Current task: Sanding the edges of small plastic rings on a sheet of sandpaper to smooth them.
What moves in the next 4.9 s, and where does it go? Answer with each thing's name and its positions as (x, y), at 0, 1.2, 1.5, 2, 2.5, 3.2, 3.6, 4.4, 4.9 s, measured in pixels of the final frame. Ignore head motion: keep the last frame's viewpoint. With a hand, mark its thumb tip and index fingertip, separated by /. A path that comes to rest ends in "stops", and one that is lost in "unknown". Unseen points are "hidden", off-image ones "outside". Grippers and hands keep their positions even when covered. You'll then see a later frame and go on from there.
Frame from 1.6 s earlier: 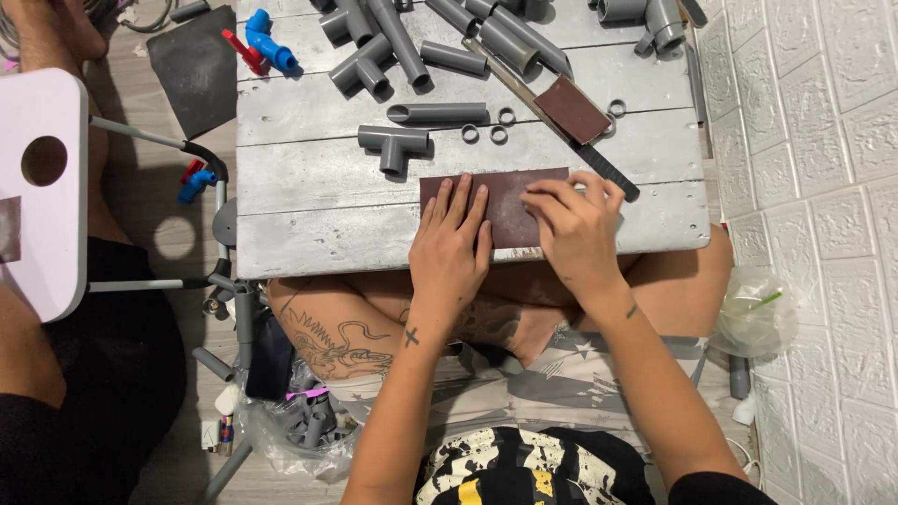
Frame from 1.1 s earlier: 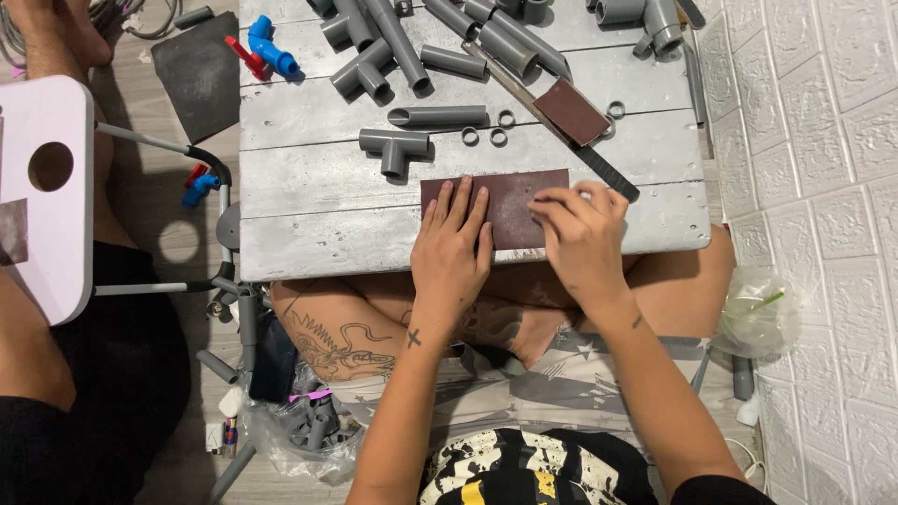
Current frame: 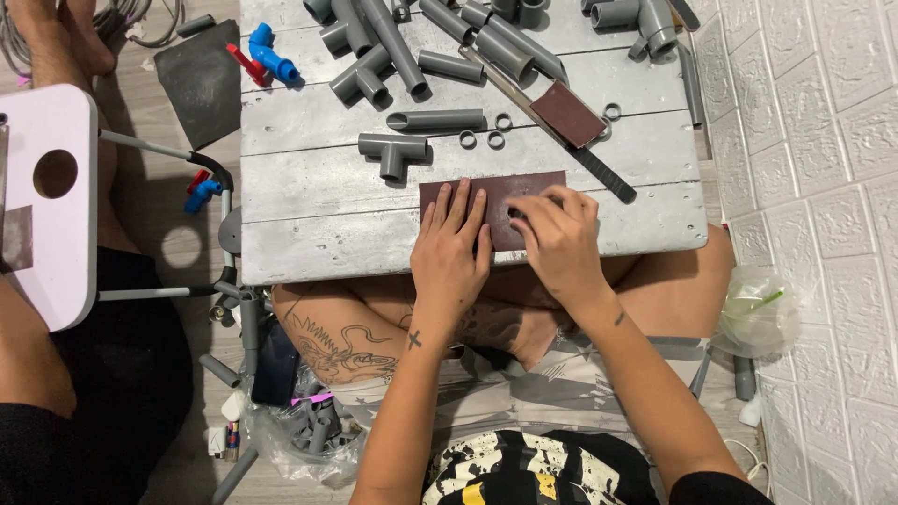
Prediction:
dark red sandpaper sheet: (494, 212) (509, 227) stops
small gray plastic ring: (515, 213) hidden hidden (491, 176) (491, 176) (491, 176) (491, 176) (491, 176) (478, 175)
small gray plastic ring: (467, 140) hidden hidden hidden hidden (477, 151) (481, 157) (481, 153) (489, 154)
small gray plastic ring: (495, 140) (496, 138) (491, 137) (493, 141) (493, 145) (494, 150) (496, 148) (496, 149) (501, 160)
wider gray plastic ring: (603, 130) (603, 132) (628, 128) (515, 163) (502, 162) (504, 168) (499, 168) (500, 170) (496, 184)
left hand: (484, 226)/(482, 191) (493, 158)/(499, 132) (488, 164)/(494, 139) (475, 171)/(486, 137) (487, 175)/(501, 140) (485, 175)/(474, 157) (486, 176)/(480, 165) (489, 186)/(478, 155) (480, 192)/(487, 157)
right hand: (509, 219)/(510, 200) (606, 144)/(608, 133) (623, 142)/(627, 141) (533, 173)/(530, 152) (518, 174)/(513, 157) (507, 161)/(504, 156) (504, 163)/(500, 160) (513, 154)/(505, 154) (513, 179)/(507, 175)

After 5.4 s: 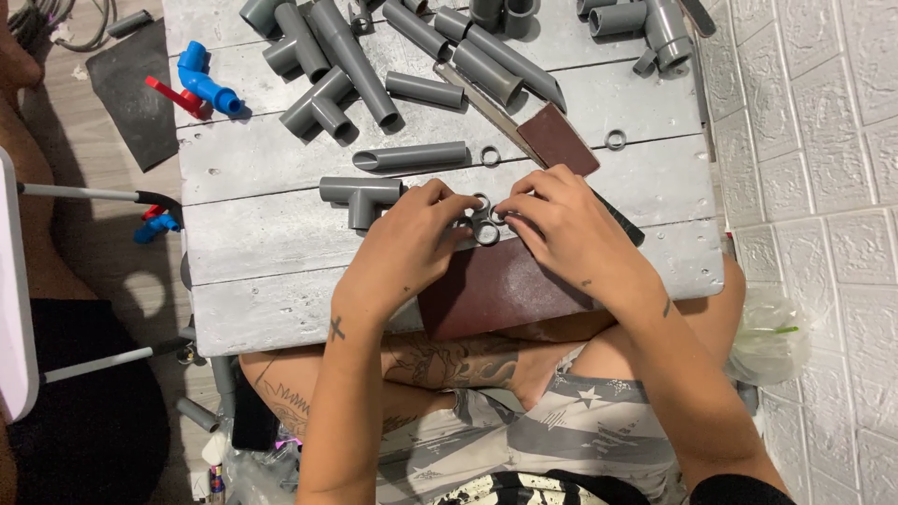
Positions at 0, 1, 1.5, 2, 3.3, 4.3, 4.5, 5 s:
small gray plastic ring: (498, 216) (491, 210) (493, 209) (490, 208) (492, 206) (489, 203) (488, 197) (505, 178)
wider gray plastic ring: (487, 234) (485, 230) (487, 228) (486, 227) (489, 225) (485, 223) (486, 221) (482, 212)
right hand: (506, 221)/(503, 214) (488, 245)/(487, 218) (485, 240)/(488, 218) (484, 236)/(487, 215) (491, 240)/(488, 213) (488, 233)/(488, 206) (487, 232)/(483, 213) (478, 219)/(467, 205)

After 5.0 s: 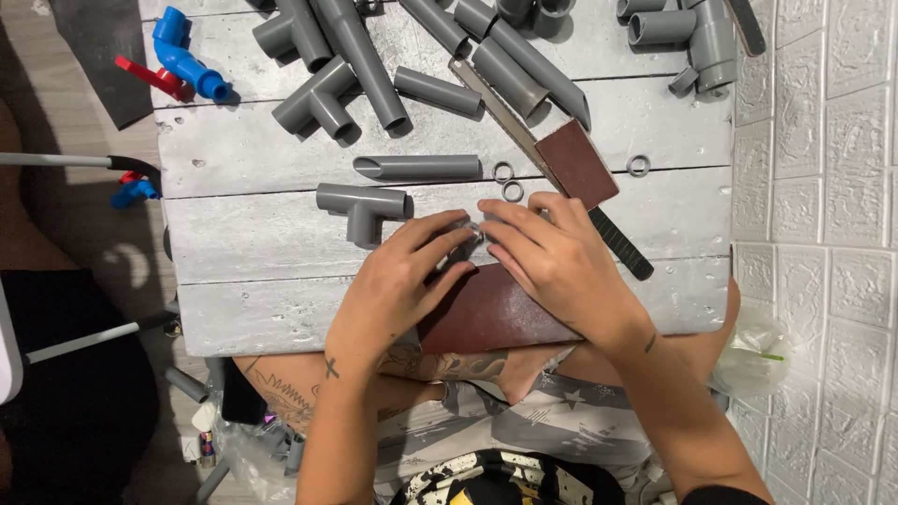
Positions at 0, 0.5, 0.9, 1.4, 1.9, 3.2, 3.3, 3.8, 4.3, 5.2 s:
dark red sandpaper sheet: (498, 306) (498, 306) (498, 306) (498, 306) (499, 303) (499, 284) (500, 284) (492, 284) (489, 271) (495, 282)
small gray plastic ring: hidden hidden hidden (473, 280) (544, 326) (520, 308) (523, 290) (558, 312) (531, 310) (540, 304)
small gray plastic ring: (474, 231) (459, 247) (452, 247) (463, 266) (488, 250) stops
wider gray plastic ring: (491, 233) (487, 238) (484, 242) (480, 248) (526, 232) stops
left hand: (463, 264)/(471, 235) (456, 258)/(453, 238) (452, 254)/(444, 223) (465, 280)/(459, 258) (499, 334)/(499, 308) (506, 320)/(496, 279) (506, 320)/(495, 278) (502, 331)/(493, 290) (500, 320)/(490, 276) (503, 323)/(491, 282)
right hand: (487, 240)/(475, 223) (476, 241)/(463, 234) (467, 243)/(460, 243) (481, 264)/(482, 258) (543, 326)/(542, 317) (525, 313)/(522, 298) (527, 296)/(523, 282) (556, 323)/(557, 306) (536, 335)/(529, 317) (541, 316)/(537, 307)

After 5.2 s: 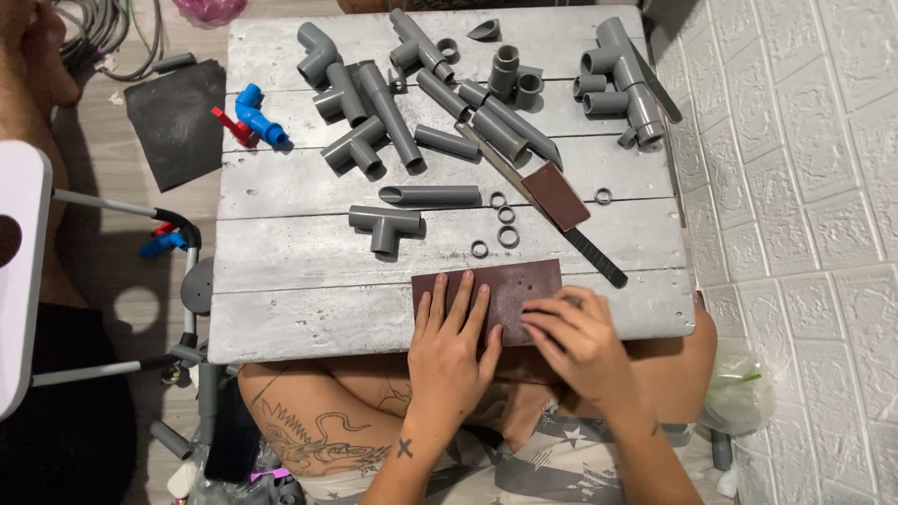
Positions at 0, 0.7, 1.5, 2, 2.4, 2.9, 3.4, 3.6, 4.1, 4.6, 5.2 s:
small gray plastic ring: (528, 314) (531, 303) (539, 295) (513, 308) (511, 299) (540, 295) (511, 304) (538, 293) (513, 292) (538, 308) (541, 287)
right hand: (529, 327)/(524, 315) (532, 315)/(527, 307) (541, 310)/(536, 300) (525, 327)/(517, 313) (525, 319)/(515, 308) (541, 309)/(529, 302) (521, 315)/(508, 309) (535, 307)/(522, 297) (524, 309)/(510, 299) (541, 313)/(527, 306) (544, 301)/(530, 293)

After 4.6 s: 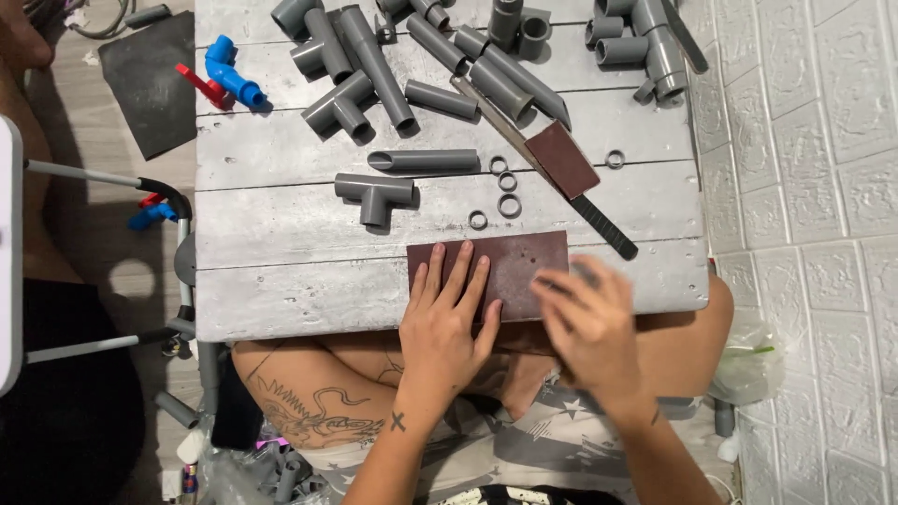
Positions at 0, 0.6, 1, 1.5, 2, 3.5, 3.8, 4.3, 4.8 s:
small gray plastic ring: (539, 283) (542, 261) (545, 273) (518, 262) (517, 285) (606, 435) (563, 300) (537, 197) (545, 194)
small gray plastic ring: (477, 220) (477, 220) (477, 220) (477, 220) (477, 220) (473, 231) (496, 234) (509, 206) (510, 199)
left hand: (497, 298)/(487, 256) (495, 298)/(486, 256) (496, 298)/(487, 256) (496, 299)/(487, 257) (494, 298)/(485, 256) (474, 244)/(476, 221) (495, 257)/(514, 230) (515, 210)/(523, 201) (521, 194)/(521, 134)
right hand: (542, 289)/(527, 282) (545, 276)/(531, 268) (544, 283)/(531, 276) (529, 279)/(512, 273) (531, 290)/(516, 282) (647, 455)/(625, 457) (576, 318)/(576, 306) (548, 203)/(545, 204) (560, 193)/(553, 201)

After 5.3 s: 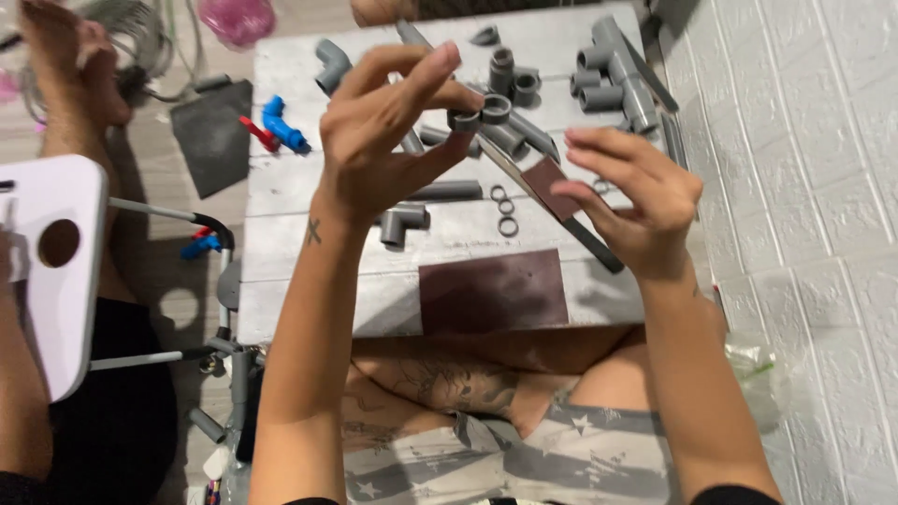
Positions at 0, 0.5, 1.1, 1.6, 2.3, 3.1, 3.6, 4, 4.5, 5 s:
small gray plastic ring: (494, 107) outside (459, 38) outside outside (524, 273) (517, 270) (524, 276) (513, 298) (523, 254)
small gray plastic ring: (464, 119) outside (426, 52) (380, 4) (465, 246) (469, 216) stops
left hand: (484, 117)/(456, 65) outside (434, 35)/outside (397, 13)/outside (457, 254)/(463, 234) (479, 288)/(478, 252) stops
right hand: (548, 187)/(569, 157) (600, 209)/(600, 194) (482, 79)/(478, 48) outside outside (529, 278)/(526, 271) (526, 282)/(515, 279) (538, 291)/(521, 284) (537, 305)/(514, 299) (532, 266)/(515, 254)

